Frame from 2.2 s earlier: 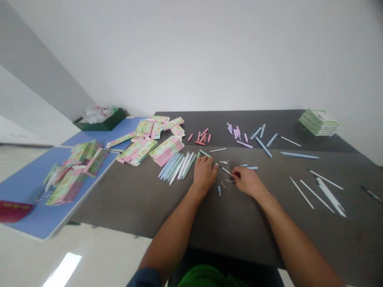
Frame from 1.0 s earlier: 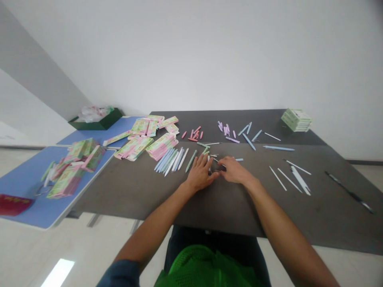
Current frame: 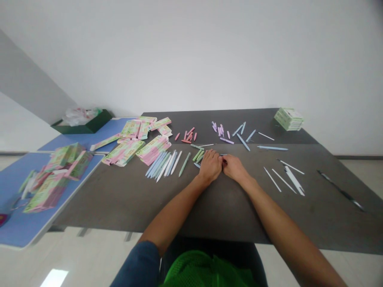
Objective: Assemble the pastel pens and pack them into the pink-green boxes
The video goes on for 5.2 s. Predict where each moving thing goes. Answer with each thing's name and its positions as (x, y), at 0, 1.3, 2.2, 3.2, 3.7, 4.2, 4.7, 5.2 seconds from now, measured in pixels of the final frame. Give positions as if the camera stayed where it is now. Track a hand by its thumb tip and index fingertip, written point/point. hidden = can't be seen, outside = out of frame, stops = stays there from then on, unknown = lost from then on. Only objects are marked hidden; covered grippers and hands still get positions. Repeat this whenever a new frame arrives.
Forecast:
pink-green pen box: (156, 152) (156, 149) (198, 168) (214, 173) (213, 175) (212, 176) (210, 177) (208, 175)
green and white pen pair: (184, 164) (184, 164) hidden (184, 160) (184, 161) (181, 151) (189, 152) (193, 156)
left hand: (220, 158)/(220, 158) (163, 148)/(159, 143) (204, 171)/(201, 152) (187, 162)/(180, 158) (186, 166)/(184, 165) (183, 151)/(181, 151) (194, 155)/(190, 151) (190, 153)/(195, 155)
right hand: (223, 161)/(221, 164) (189, 160)/(187, 162) (210, 160)/(209, 160) (212, 166)/(209, 160) (210, 168)/(208, 162) (209, 169)/(206, 162) stops

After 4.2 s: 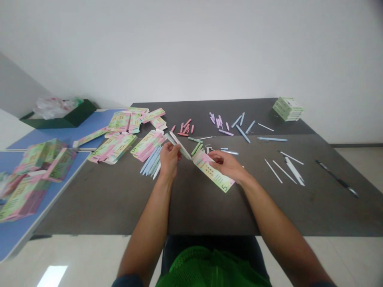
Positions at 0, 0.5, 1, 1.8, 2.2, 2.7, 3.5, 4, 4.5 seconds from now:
green and white pen pair: (178, 145) (187, 146) (191, 150) hidden hidden hidden hidden hidden hidden
white pen: (160, 163) (160, 163) (160, 163) (160, 163) (167, 161) (172, 159) (182, 164) (187, 168) (179, 157)
blue-grey pen: hidden (167, 158) (167, 158) (167, 158) (172, 156) (177, 154) (184, 157) (185, 155) (188, 157)
left hand: (180, 145)/(178, 145) (193, 149)/(188, 145) (188, 148)/(194, 149) (200, 154)/(204, 152) (177, 153)/(178, 150) (175, 159)/(174, 156) (180, 167)/(186, 164) (186, 170)/(190, 168) (180, 151)/(178, 143)

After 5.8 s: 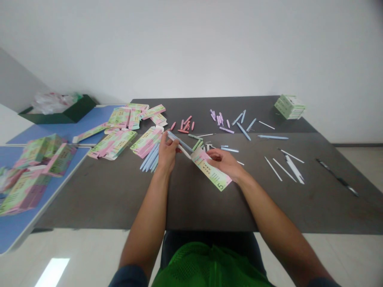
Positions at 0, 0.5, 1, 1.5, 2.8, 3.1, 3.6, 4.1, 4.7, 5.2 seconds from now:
pink-green pen box: (212, 170) (210, 173) (211, 169) (210, 170) (210, 171) (211, 170) (211, 169) (207, 151) (204, 150) (204, 157)
white pen: (180, 148) (185, 147) (189, 148) (188, 148) (187, 152) (192, 154) hidden hidden hidden hidden
blue-grey pen: (181, 143) (187, 144) (191, 145) (190, 145) (188, 148) (194, 151) hidden hidden hidden hidden
left hand: (180, 140)/(172, 130) (186, 142)/(176, 129) (195, 147)/(187, 136) (193, 146)/(186, 136) (180, 139)/(179, 140) (191, 146)/(191, 146) (197, 151)/(197, 150) (203, 158)/(201, 143) (197, 159)/(203, 143) (205, 171)/(205, 151)
right hand: (206, 161)/(205, 155) (205, 164)/(202, 156) (206, 159)/(205, 153) (205, 161)/(203, 154) (206, 162)/(203, 155) (206, 161)/(204, 153) (207, 161)/(205, 151) (211, 157)/(212, 141) (218, 152)/(217, 144) (218, 148)/(216, 144)

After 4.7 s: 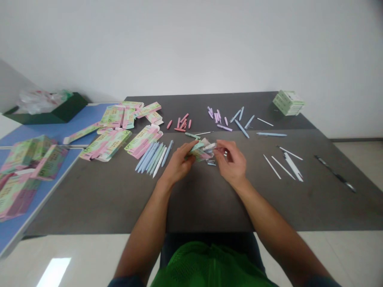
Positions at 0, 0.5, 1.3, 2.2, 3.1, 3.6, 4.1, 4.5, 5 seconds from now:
pink-green pen box: (202, 150) (201, 157) (198, 156) (201, 155) (167, 141) (170, 140) (181, 143) (191, 149) (188, 154)
light blue pen: (167, 153) (167, 153) (167, 153) (167, 153) (176, 158) (180, 160) (212, 143) (209, 140) (202, 146)
left hand: (194, 159)/(200, 143) (203, 171)/(202, 150) (199, 166)/(202, 148) (200, 166)/(201, 148) (170, 149)/(163, 130) (176, 148)/(162, 130) (181, 153)/(179, 135) (188, 157)/(188, 139) (196, 162)/(198, 143)
right hand: (215, 152)/(215, 144) (216, 147)/(214, 143) (209, 154)/(205, 150) (212, 154)/(207, 147) (177, 153)/(173, 150) (193, 153)/(189, 154) (230, 139)/(230, 134) (224, 139)/(229, 134) (208, 147)/(208, 144)

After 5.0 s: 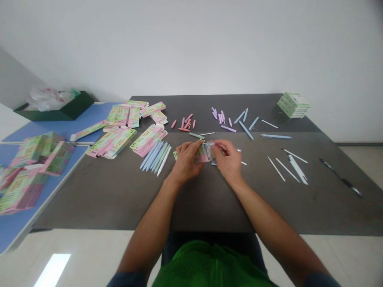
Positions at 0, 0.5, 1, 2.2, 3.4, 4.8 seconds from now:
pink-green pen box: (193, 153) (193, 153) (194, 153) (193, 158) (237, 150) (255, 152)
left hand: (201, 161)/(203, 143) (202, 161)/(199, 137) (201, 160)/(204, 143) (205, 159)/(205, 143) (196, 153)/(198, 150) (155, 137)/(147, 131)
right hand: (214, 146)/(214, 143) (210, 155)/(203, 143) (210, 154)/(209, 143) (208, 154)/(203, 152) (242, 147)/(241, 139) (218, 147)/(214, 142)

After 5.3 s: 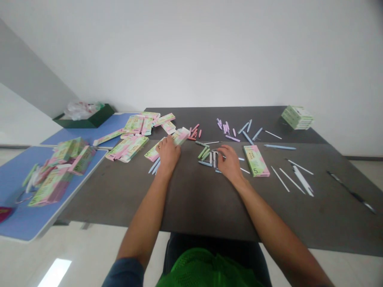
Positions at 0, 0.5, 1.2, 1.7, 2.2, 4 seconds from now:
pink-green pen box: (168, 143) (201, 159) (201, 164) (202, 163) (207, 164) (219, 159)
bunch of green and white pens: (170, 164) (170, 164) (176, 162) (180, 161) (199, 163) (212, 169)
left hand: (177, 146)/(172, 139) (206, 165)/(204, 159) (175, 163)/(173, 160) (180, 163)/(181, 162) (208, 161)/(207, 161) (204, 155)/(209, 164)
right hand: (220, 155)/(216, 151) (217, 157)/(214, 150) (215, 160)/(210, 156) (216, 161)/(210, 157) (208, 160)/(205, 161) (217, 155)/(214, 150)

